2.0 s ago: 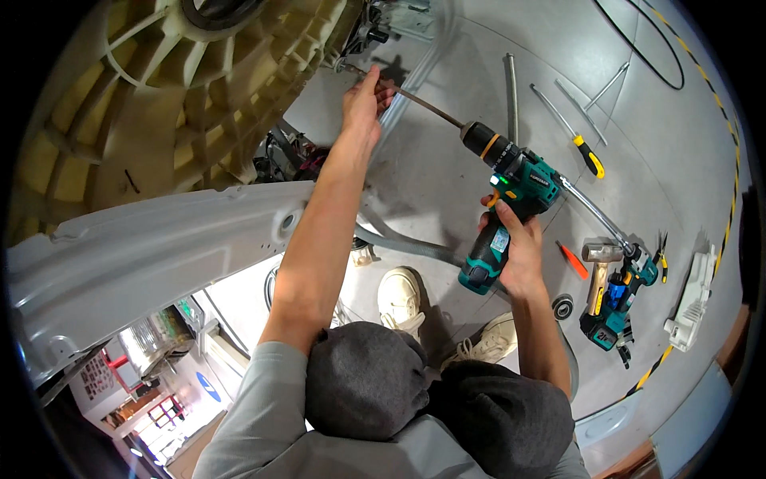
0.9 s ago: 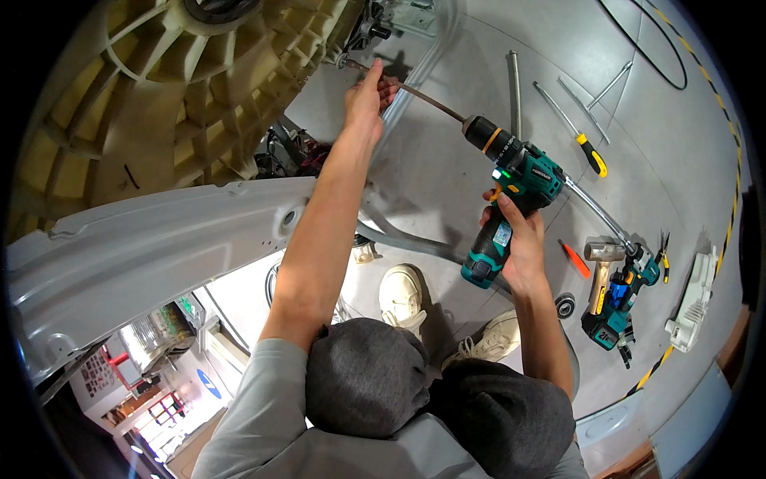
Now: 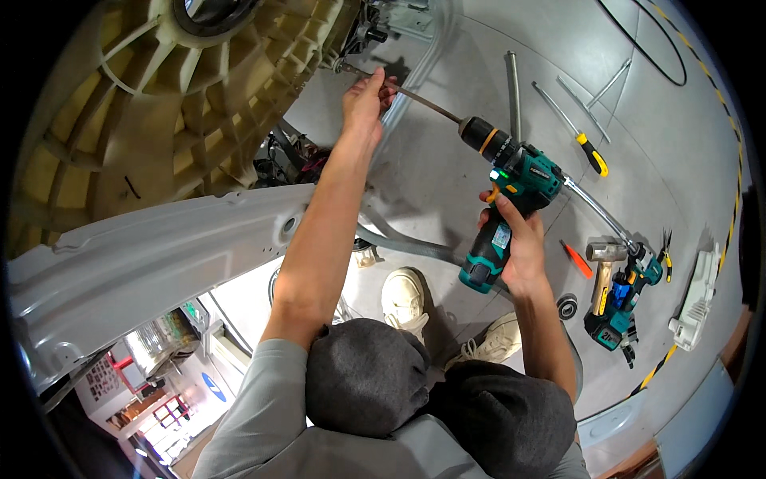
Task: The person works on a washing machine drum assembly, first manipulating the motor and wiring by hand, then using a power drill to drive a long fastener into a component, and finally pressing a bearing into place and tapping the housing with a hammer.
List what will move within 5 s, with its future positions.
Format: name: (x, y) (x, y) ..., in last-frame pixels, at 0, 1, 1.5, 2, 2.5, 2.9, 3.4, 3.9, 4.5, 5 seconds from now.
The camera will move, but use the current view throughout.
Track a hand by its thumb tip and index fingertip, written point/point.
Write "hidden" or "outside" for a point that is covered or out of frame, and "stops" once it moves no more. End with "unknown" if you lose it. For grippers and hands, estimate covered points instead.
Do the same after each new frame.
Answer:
teal cordless drill with long bit: (518, 178) (518, 173) (519, 172) (521, 165) (518, 166) (518, 166) (529, 170) (570, 170) (556, 142) (559, 131)
left hand: (379, 67)/(384, 76) (373, 64)/(383, 75) (374, 63)/(382, 77) (374, 62)/(383, 79) (373, 60)/(383, 78) (375, 61)/(384, 78) (376, 64)/(386, 81) (396, 47)/(407, 57) (421, 17)/(422, 19) (421, 19)/(419, 21)
right hand: (501, 196)/(498, 186) (499, 193)/(496, 184) (501, 191)/(496, 177) (498, 190)/(497, 175) (496, 189)/(495, 176) (496, 190)/(494, 176) (513, 189)/(509, 174) (545, 187)/(542, 173) (532, 156)/(527, 144) (542, 143)/(535, 131)

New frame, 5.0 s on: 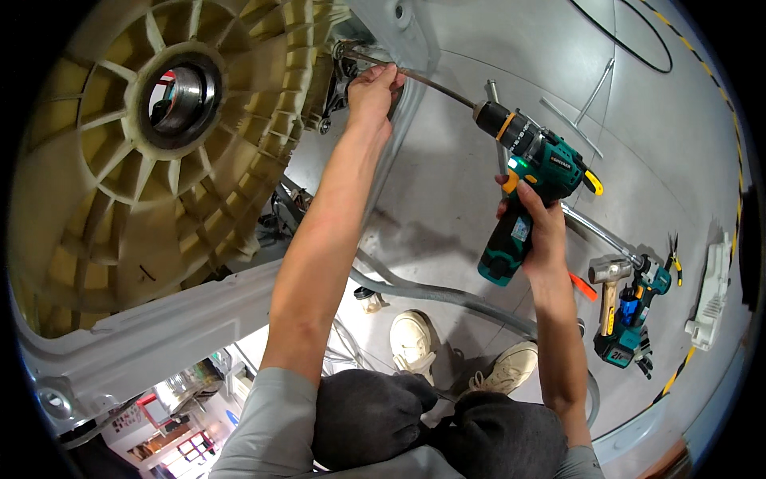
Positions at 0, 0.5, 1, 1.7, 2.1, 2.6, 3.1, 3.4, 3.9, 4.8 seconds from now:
left hand: (393, 66)/(392, 68) (365, 79)/(361, 79) (292, 87)/(320, 88) (339, 121)/(331, 100) (312, 132)/(315, 108) (314, 135)/(315, 114) stops
right hand: (523, 183)/(518, 169) (521, 181)/(515, 165) (517, 186)/(514, 170) (509, 190)/(503, 178) (510, 193)/(503, 184) (516, 204)/(511, 190) (521, 196)/(516, 182) (521, 194)/(517, 180) (524, 186)/(520, 172) (524, 178)/(519, 168)

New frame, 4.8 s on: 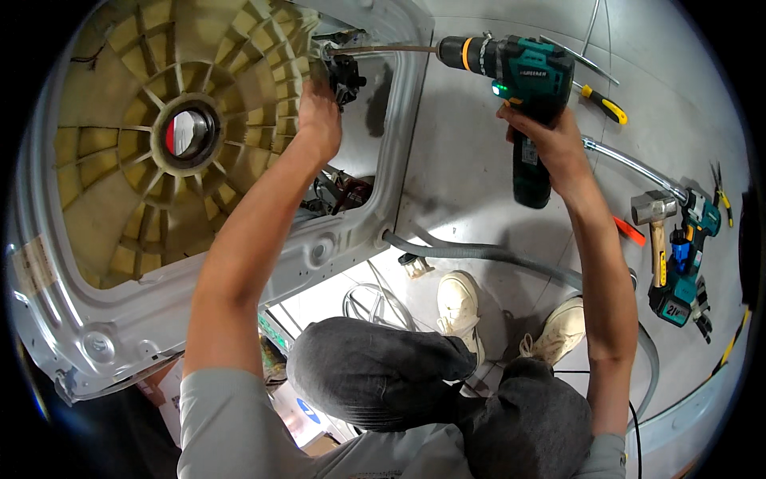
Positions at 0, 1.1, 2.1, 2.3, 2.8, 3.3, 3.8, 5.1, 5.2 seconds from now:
teal cordless drill with long bit: (528, 79) (524, 74) (501, 92) (507, 53) (523, 80) (524, 76) (557, 145) (504, 167) (503, 177)
left hand: (328, 123)/(325, 102) (325, 120)/(322, 103) (322, 116)/(318, 99) (323, 122)/(320, 103) (323, 126)/(320, 108) (322, 113)/(318, 102) (309, 108)/(312, 96) stops
right hand: (507, 110)/(505, 103) (503, 97)/(501, 97) (472, 132)/(471, 115) (478, 91)/(468, 89) (502, 108)/(494, 104) (504, 107)/(493, 100) (533, 190)/(521, 168) (478, 205)/(469, 188) (476, 214)/(467, 195)

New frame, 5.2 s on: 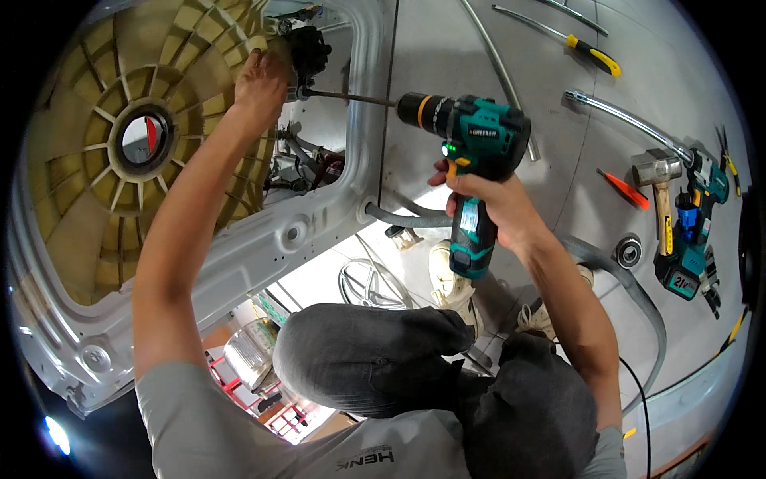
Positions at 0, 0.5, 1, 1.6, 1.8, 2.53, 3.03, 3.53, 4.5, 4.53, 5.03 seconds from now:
teal cordless drill with long bit: (481, 139) (492, 136) (496, 109) (490, 119) (491, 116) (494, 120) (489, 111) (486, 118) (594, 130) (603, 132) (685, 139)
left hand: (273, 90)/(276, 73) (276, 86)/(275, 73) (278, 84)/(281, 68) (277, 84)/(279, 72) (277, 84)/(282, 66) (277, 84)/(282, 68) (271, 83)/(274, 68) (271, 83)/(274, 70) (274, 85)/(276, 63) (272, 86)/(274, 65) (400, 241)/(405, 199)
right hand: (452, 181)/(443, 161) (470, 177)/(472, 154) (471, 153)/(465, 135) (463, 162)/(458, 145) (468, 154)/(463, 140) (464, 157)/(463, 146) (464, 148)/(460, 140) (464, 151)/(458, 137) (560, 164)/(550, 144) (575, 168)/(563, 143) (671, 132)/(661, 113)

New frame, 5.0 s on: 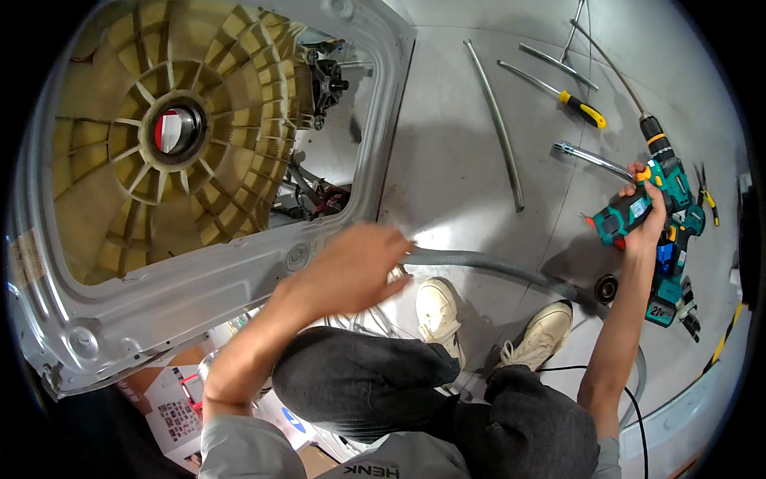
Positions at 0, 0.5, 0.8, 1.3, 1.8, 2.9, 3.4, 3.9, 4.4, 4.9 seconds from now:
teal cordless drill with long bit: (662, 186) (696, 165) (695, 146) (684, 138) stops
round steel ball bearing: (607, 289) (607, 289) (607, 289) (607, 289) (607, 289) (183, 121) stops
left hand: (401, 276)/(408, 238) (406, 336)/(420, 298) (405, 328)/(419, 293) (396, 330)/(415, 290) (393, 334)/(417, 294) (415, 363)/(434, 319) (411, 364)/(429, 323) (412, 355)/(428, 316) stops
right hand: (648, 181)/(641, 164) (695, 154)/(682, 139) (693, 134)/(686, 135) (715, 163)/(718, 153) (636, 309)/(643, 309) (194, 153)/(199, 91) (187, 155)/(190, 101) (183, 155)/(185, 96) (185, 157)/(193, 93) (193, 152)/(194, 95)

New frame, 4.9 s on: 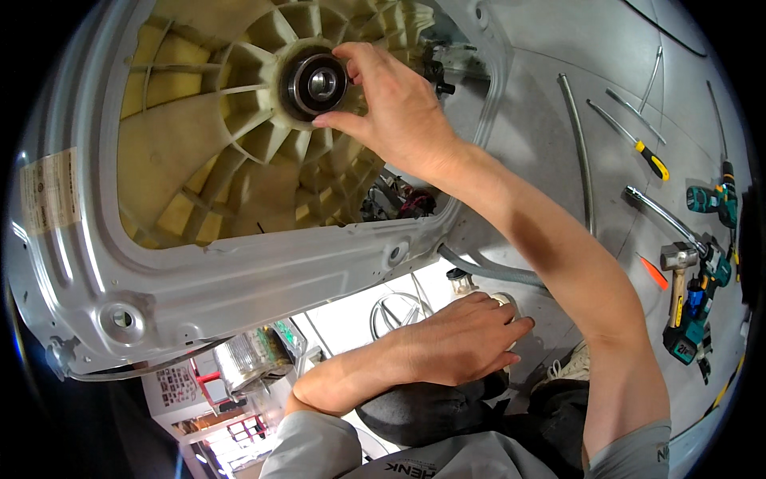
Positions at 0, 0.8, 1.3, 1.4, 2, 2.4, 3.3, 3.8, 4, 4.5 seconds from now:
round steel ball bearing: (320, 83) (319, 84) (318, 85) (319, 84) (360, 70) (315, 87) (316, 84) (318, 85) (306, 88) (301, 85)
left hand: (512, 359)/(528, 323) (513, 359)/(528, 324) (514, 362)/(529, 326) (514, 362)/(530, 326) (517, 362)/(534, 328) (515, 362)/(532, 327) (513, 361)/(530, 326) (506, 344)/(518, 315) (500, 341)/(516, 306) (341, 135)/(335, 70)
right hand: (325, 120)/(344, 59) (313, 121)/(342, 54) (315, 118)/(338, 58) (317, 117)/(338, 58) (353, 103)/(377, 50) (318, 119)/(332, 54) (315, 121)/(327, 58) (315, 121)/(334, 72) (307, 120)/(317, 69) (310, 126)/(319, 61)

